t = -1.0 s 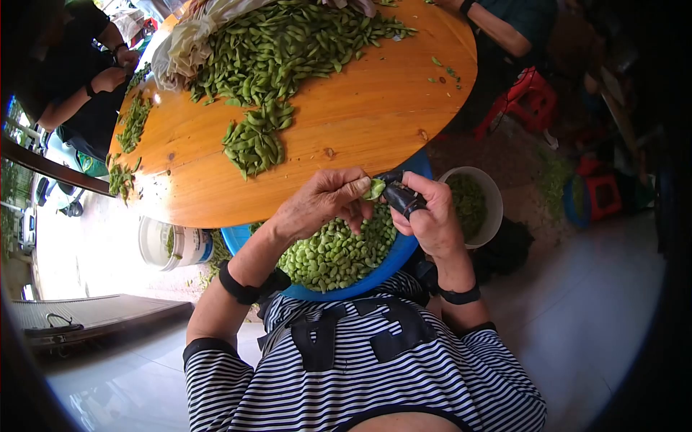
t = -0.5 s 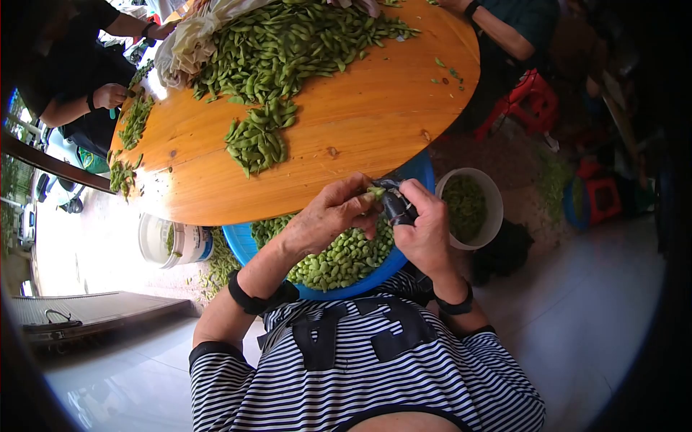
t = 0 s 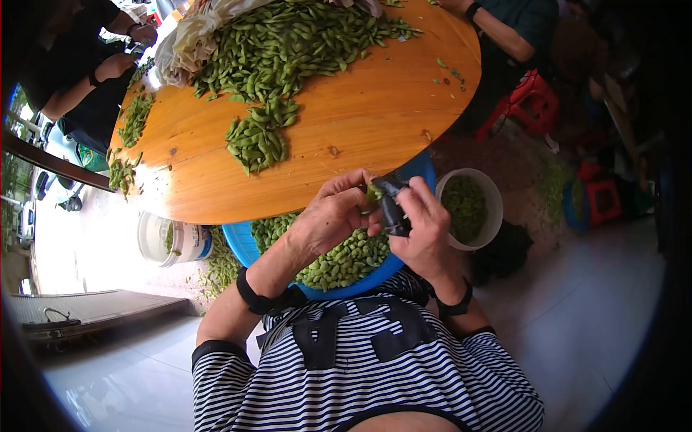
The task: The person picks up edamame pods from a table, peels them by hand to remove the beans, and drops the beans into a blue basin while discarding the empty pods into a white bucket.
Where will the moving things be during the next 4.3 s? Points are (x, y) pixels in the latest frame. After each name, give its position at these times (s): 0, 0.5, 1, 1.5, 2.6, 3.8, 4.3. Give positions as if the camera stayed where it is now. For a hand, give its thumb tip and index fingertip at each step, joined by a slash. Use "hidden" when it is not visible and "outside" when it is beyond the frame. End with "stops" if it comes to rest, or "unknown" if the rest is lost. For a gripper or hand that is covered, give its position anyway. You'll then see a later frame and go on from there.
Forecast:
green edamame pod: (372, 194) (377, 199) (387, 201) hidden hidden hidden hidden
green edamame pod: hidden hidden hidden hidden (388, 178) (384, 217) (380, 186)
left hand: (368, 198)/(380, 184) (374, 202)/(383, 199) (378, 208)/(386, 201) (281, 150)/(281, 147) (374, 189)/(376, 183) (393, 198)/(391, 200) (373, 188)/(380, 188)
right hand: (393, 217)/(395, 196) (400, 215)/(398, 202) (407, 211)/(409, 200) (503, 218)/(506, 191) (416, 210)/(401, 204) (417, 231)/(409, 225) (407, 214)/(402, 192)

